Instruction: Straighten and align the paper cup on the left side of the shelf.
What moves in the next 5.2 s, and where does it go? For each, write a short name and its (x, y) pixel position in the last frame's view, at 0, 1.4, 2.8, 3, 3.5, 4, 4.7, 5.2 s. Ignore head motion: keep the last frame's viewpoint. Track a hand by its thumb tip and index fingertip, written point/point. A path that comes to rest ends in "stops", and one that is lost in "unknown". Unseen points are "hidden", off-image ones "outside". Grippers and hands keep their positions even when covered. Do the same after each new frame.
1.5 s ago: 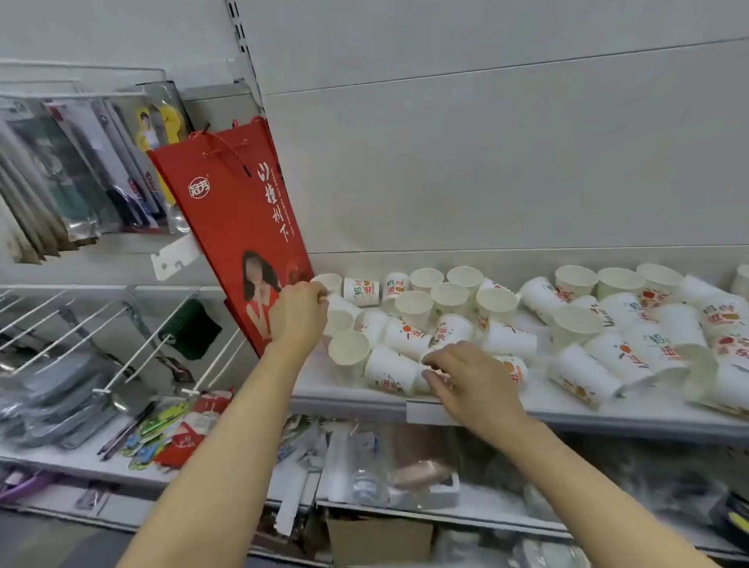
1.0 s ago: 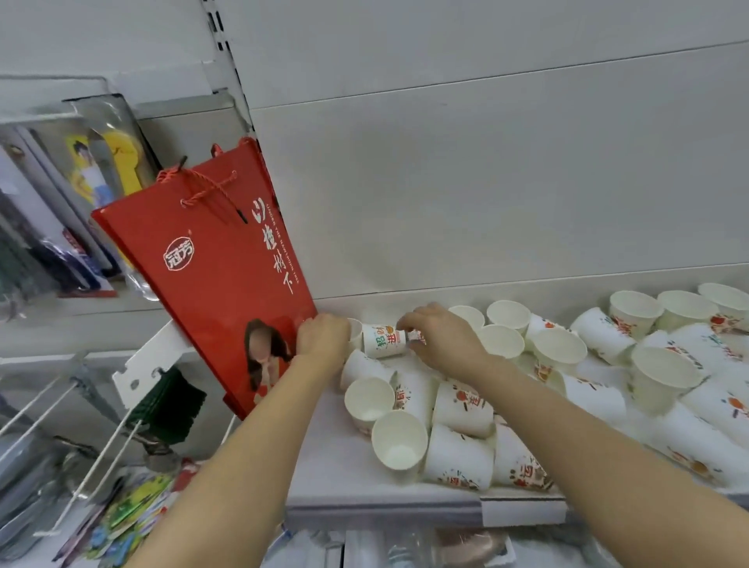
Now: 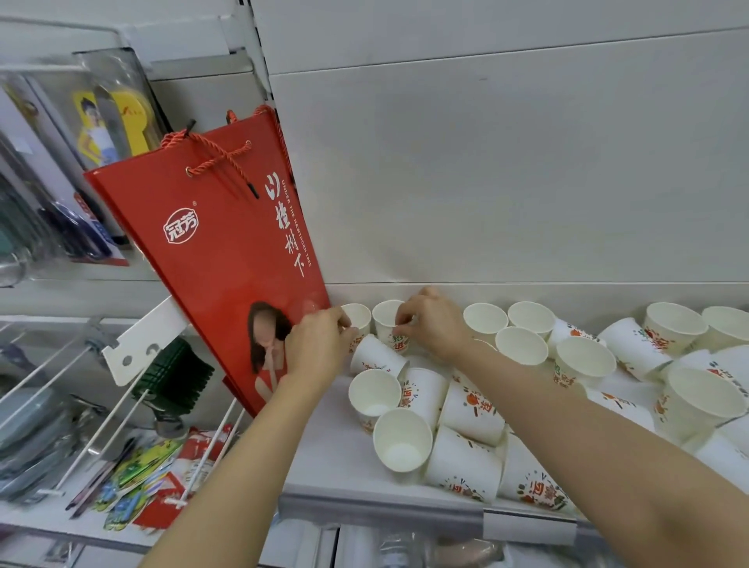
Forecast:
white printed paper cup: (377, 356) (356, 353) (349, 361) stops
white printed paper cup: (374, 396) (374, 396) (350, 408) (346, 411) (324, 403) stops
white printed paper cup: (403, 440) (403, 440) (403, 440) (403, 440) (374, 430) (366, 440) stops
white printed paper cup: (424, 395) (424, 395) (405, 402) (413, 371) (413, 365) stops
white printed paper cup: (463, 466) (463, 466) (463, 466) (463, 466) (463, 466) (476, 472) (422, 416) (407, 402)
white printed paper cup: (473, 411) (473, 411) (473, 411) (473, 411) (473, 411) (473, 411) (473, 411) (445, 455)
white printed paper cup: hidden hidden hidden hidden hidden (484, 368) (487, 376) (498, 393)
left hand: (354, 323)/(347, 322) (351, 364)/(354, 361) (343, 422)/(346, 416) (346, 432)/(355, 401) (374, 466)/(371, 454) (460, 443)/(437, 449) (426, 400)/(423, 393) (411, 413)/(406, 393)
right hand: (395, 327)/(399, 323) (432, 337)/(444, 308) (419, 391)/(419, 381) (417, 364)/(417, 361) (446, 376)/(440, 364) (472, 411)/(465, 399) (465, 400)/(460, 383) (442, 444)/(448, 441)

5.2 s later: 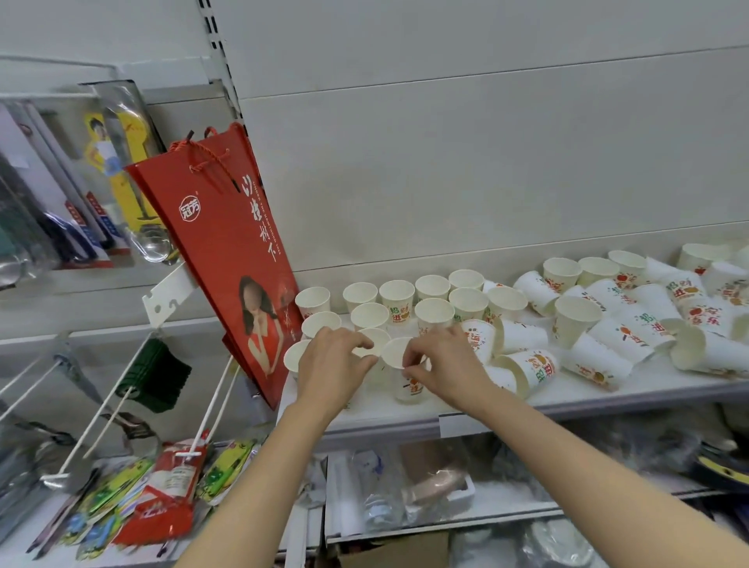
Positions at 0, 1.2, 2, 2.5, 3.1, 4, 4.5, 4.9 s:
white printed paper cup: (500, 381) (500, 381) (500, 381) (500, 381) (465, 370) (439, 354) hidden hidden
white printed paper cup: (529, 370) (529, 370) (529, 370) (529, 370) (532, 367) (508, 367) stops
white printed paper cup: (477, 340) (477, 340) (445, 333) (440, 325) (440, 325) (440, 325) hidden hidden
white printed paper cup: (520, 336) hidden (521, 332) (514, 319) (502, 327) (502, 327) hidden hidden
left hand: (376, 351)/(370, 339) (443, 312)/(441, 308) (435, 327)/(438, 326) (465, 337)/(451, 349) (459, 355)/(453, 358) (504, 359)/(495, 354) (505, 280)/(494, 277) (503, 284)/(486, 282)
right hand: (402, 367)/(406, 363) (467, 308)/(460, 312) (513, 331)/(493, 324) (511, 319)/(510, 318) (531, 363)/(516, 341) (507, 366)/(507, 361) (588, 321)/(591, 317) (589, 292)/(592, 289)

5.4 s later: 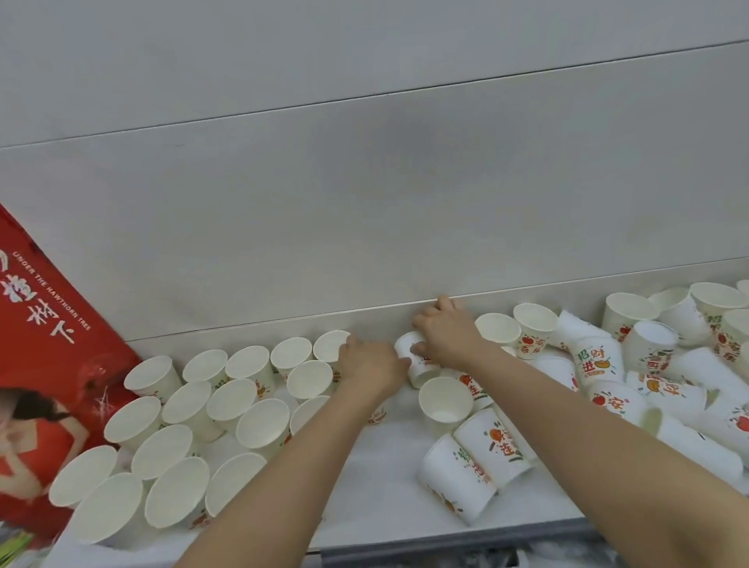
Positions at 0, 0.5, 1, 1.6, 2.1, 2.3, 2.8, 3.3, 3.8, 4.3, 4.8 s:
white printed paper cup: (391, 368) (392, 372) (382, 344) (416, 340) stops
white printed paper cup: (415, 355) (423, 357) (416, 344) (457, 336) stops
white printed paper cup: (446, 403) (446, 403) (446, 403) (443, 402) (386, 460) (368, 466) (355, 456) hidden hidden hidden hidden
white printed paper cup: (458, 478) (458, 478) (458, 478) (458, 478) (458, 478) (458, 478) (464, 498) (430, 397) (425, 401) stops
white printed paper cup: (494, 446) (494, 446) (494, 446) (494, 446) (494, 446) (494, 446) (483, 449) (472, 431) (472, 453) (412, 449) (409, 450)
white printed paper cup: hidden hidden hidden (469, 383) (469, 383) (469, 383) (469, 383) (469, 383) (469, 383) (457, 377) (451, 377)
left hand: (402, 352)/(385, 363) (384, 357)/(374, 350) (378, 352)/(382, 353) (428, 407)/(434, 403) (372, 460)/(372, 461) (367, 470)/(365, 468) (456, 451)/(435, 429) (417, 383)/(420, 381) (468, 438)/(460, 428) (413, 447)/(403, 439) (439, 453)/(429, 418)
right hand: (412, 342)/(420, 326) (416, 335)/(423, 333) (418, 338)/(418, 340) (472, 359)/(468, 358) (467, 426)/(459, 413) (500, 431)/(495, 418) (490, 452)/(475, 410) (479, 443)/(466, 387) (486, 428)/(480, 410) (453, 381)/(450, 347) (444, 392)/(448, 348)

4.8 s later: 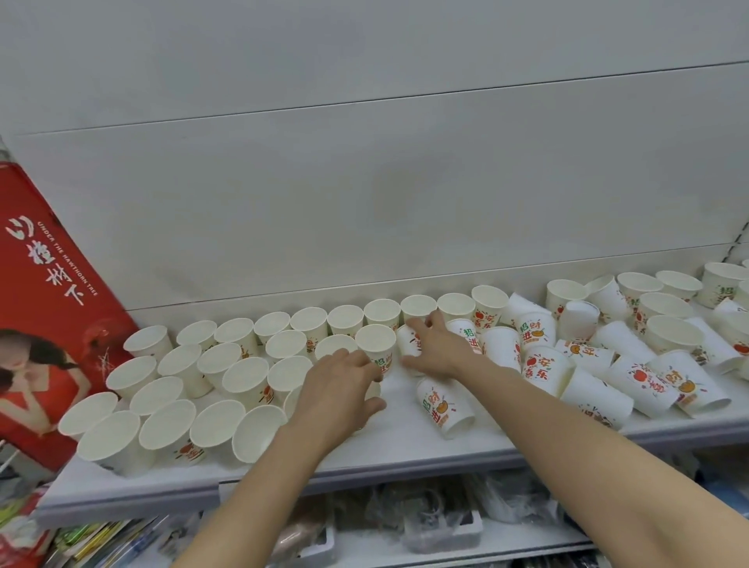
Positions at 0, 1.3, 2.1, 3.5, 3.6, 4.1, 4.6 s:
white printed paper cup: (367, 395) (352, 388) hidden hidden hidden hidden hidden
white printed paper cup: (411, 344) (408, 337) (431, 336) (432, 341) (432, 341) (432, 341) hidden
white printed paper cup: (445, 406) (421, 379) (422, 375) (422, 375) (422, 375) (422, 375) hidden
white printed paper cup: hidden hidden (528, 414) (478, 394) (424, 405) (364, 411) (361, 410)
white printed paper cup: (501, 349) (501, 349) (503, 354) (510, 335) (512, 339) (478, 396) (492, 399)
left hand: (390, 393)/(385, 367) (421, 384)/(426, 374) (431, 323)/(426, 310) (463, 385)/(460, 387) (412, 393)/(407, 397) (371, 422)/(363, 421) (505, 356)/(499, 339)
right hand: (404, 356)/(410, 321) (415, 344)/(411, 342) (503, 330)/(506, 321) (510, 329)/(510, 330) (514, 334)/(515, 333) (475, 402)/(473, 400) (522, 381)/(521, 367)

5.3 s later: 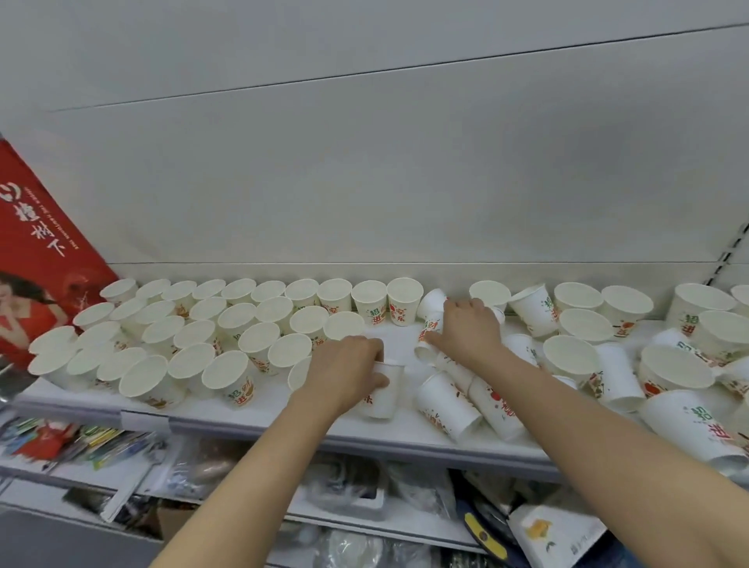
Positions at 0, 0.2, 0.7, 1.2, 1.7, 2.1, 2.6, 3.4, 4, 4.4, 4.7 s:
white printed paper cup: (380, 391) (366, 364) (357, 377) stops
white printed paper cup: (432, 337) (427, 338) (389, 331) hidden hidden hidden hidden hidden hidden hidden hidden
white printed paper cup: (433, 305) (433, 305) (433, 305) (452, 319) (443, 303) (439, 296) stops
white printed paper cup: (535, 310) (535, 310) (535, 310) (523, 298) (521, 307) (519, 314) (532, 304) (537, 312) stops
white printed paper cup: (486, 329) (486, 329) (486, 329) (486, 329) (486, 329) (490, 323) (476, 339) (454, 323) stops
white printed paper cup: (446, 406) (446, 406) (446, 406) (446, 406) (446, 406) (446, 406) (446, 406) (449, 414) (421, 388) stops
white printed paper cup: hidden hidden hidden (464, 372) (464, 372) (464, 372) (464, 372) (464, 372) (464, 372) (477, 376) (486, 385)
white printed paper cup: (499, 409) (499, 409) (499, 409) (499, 409) (499, 409) (499, 409) (499, 409) (499, 409) (499, 400) (498, 399) (520, 404)
left hand: (386, 371)/(378, 356) (369, 372)/(361, 369) (368, 321)/(358, 325) (455, 305)/(438, 289) (444, 305)/(444, 299) (486, 336)/(500, 302) (463, 332)/(490, 312) (457, 429)/(455, 378) (427, 384)/(433, 370) (462, 370)/(493, 345) (483, 397)/(506, 358)
right hand: (427, 329)/(449, 312) (423, 330)/(439, 318) (395, 334)/(397, 328) (514, 309)/(505, 306) (500, 301)/(493, 303) (519, 302)/(505, 298) (523, 307)/(512, 305) (456, 328)/(453, 326) (472, 402)/(494, 360) (485, 414)/(501, 359) (514, 422)/(525, 367)

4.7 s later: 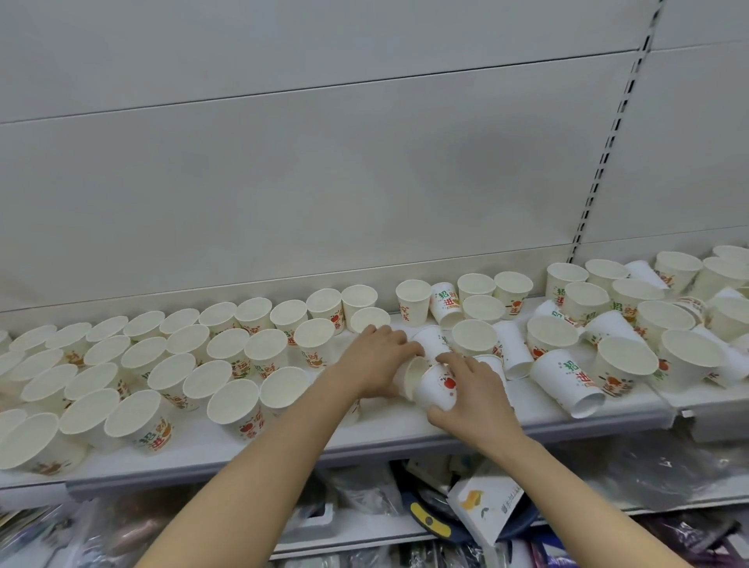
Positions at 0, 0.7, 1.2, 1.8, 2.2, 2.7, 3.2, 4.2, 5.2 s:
white printed paper cup: (410, 377) (368, 370) (369, 372) (371, 373) hidden hidden hidden hidden hidden
white printed paper cup: (437, 388) (415, 388) (416, 392) (416, 392) (416, 392) (416, 392) (416, 392) hidden hidden
white printed paper cup: (431, 342) (431, 342) (436, 350) (405, 340) hidden hidden hidden hidden hidden
white printed paper cup: (568, 383) (568, 383) (568, 383) (568, 383) (568, 383) (568, 383) (568, 383) (568, 383) (526, 381)
white printed paper cup: hidden (551, 335) (551, 335) (551, 335) (551, 335) (551, 335) (551, 335) (547, 335) (529, 322)
left hand: (405, 388)/(421, 348) (378, 349)/(366, 317) (434, 338)/(417, 332) (424, 315)/(409, 311) (455, 293)/(444, 278) (446, 286)/(440, 283) (507, 323)/(483, 320) (521, 334)/(502, 313) (542, 377)/(529, 352)
right hand: (431, 404)/(436, 353) (412, 405)/(429, 350) (467, 382)/(491, 343) (463, 388)/(482, 341) (459, 403)/(475, 359) (532, 291)/(519, 281) (516, 288)/(514, 284) (551, 340)/(552, 338) (556, 309)/(537, 295)

